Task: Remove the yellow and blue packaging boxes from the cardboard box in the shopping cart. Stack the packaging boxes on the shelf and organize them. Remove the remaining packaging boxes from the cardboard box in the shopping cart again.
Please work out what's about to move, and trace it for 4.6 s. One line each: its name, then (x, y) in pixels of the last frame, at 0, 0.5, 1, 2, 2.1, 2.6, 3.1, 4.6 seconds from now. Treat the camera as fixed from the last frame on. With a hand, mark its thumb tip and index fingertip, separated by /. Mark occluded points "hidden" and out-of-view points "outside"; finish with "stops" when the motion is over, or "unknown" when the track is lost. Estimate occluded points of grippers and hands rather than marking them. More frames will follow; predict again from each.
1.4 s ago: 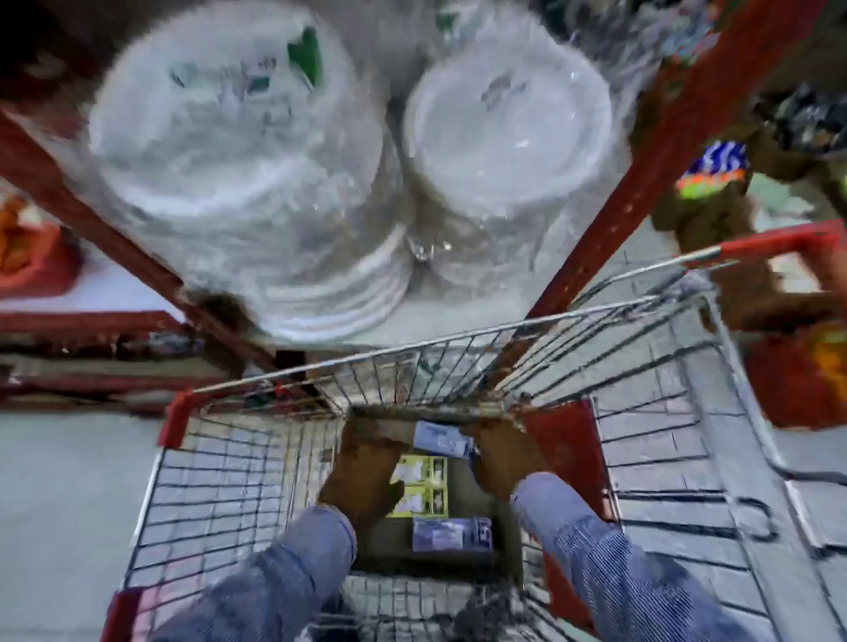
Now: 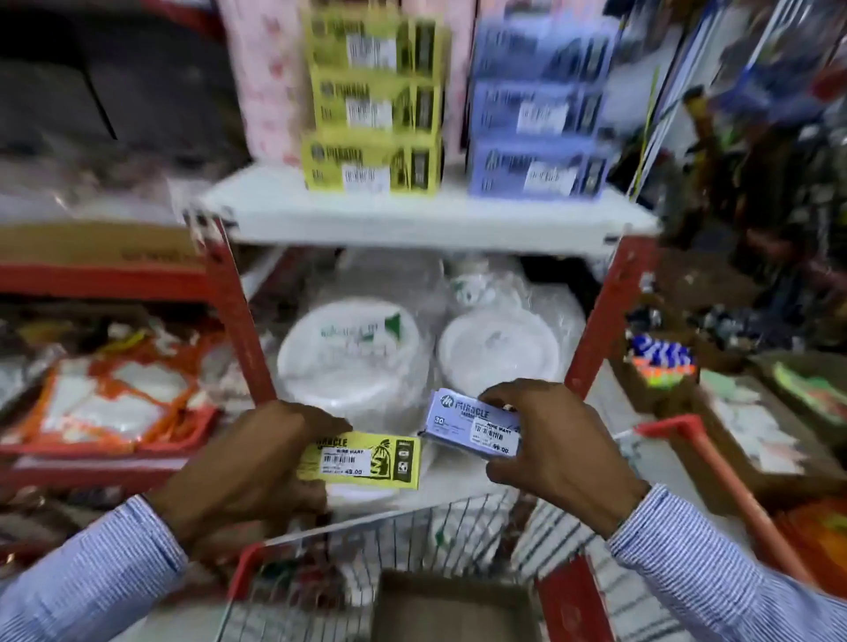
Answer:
yellow packaging box: (360, 459) (343, 195) (374, 88) (378, 105) (377, 107) stops
blue packaging box: (476, 425) (564, 156) (542, 96) (537, 115) (537, 116) (546, 106) stops
left hand: (340, 496)/(355, 434) (302, 252)/(315, 169) (348, 130)/(356, 60) (366, 137)/(374, 78) (364, 138)/(374, 79) (402, 136)/(389, 30) (484, 364)/(470, 281) outside/(412, 606)
right hand: (493, 471)/(485, 413) (573, 218)/(577, 120) (585, 114)/(553, 60) (566, 147)/(537, 83) (564, 147)/(537, 80) (535, 143)/(537, 36) (521, 384)/(548, 274) outside

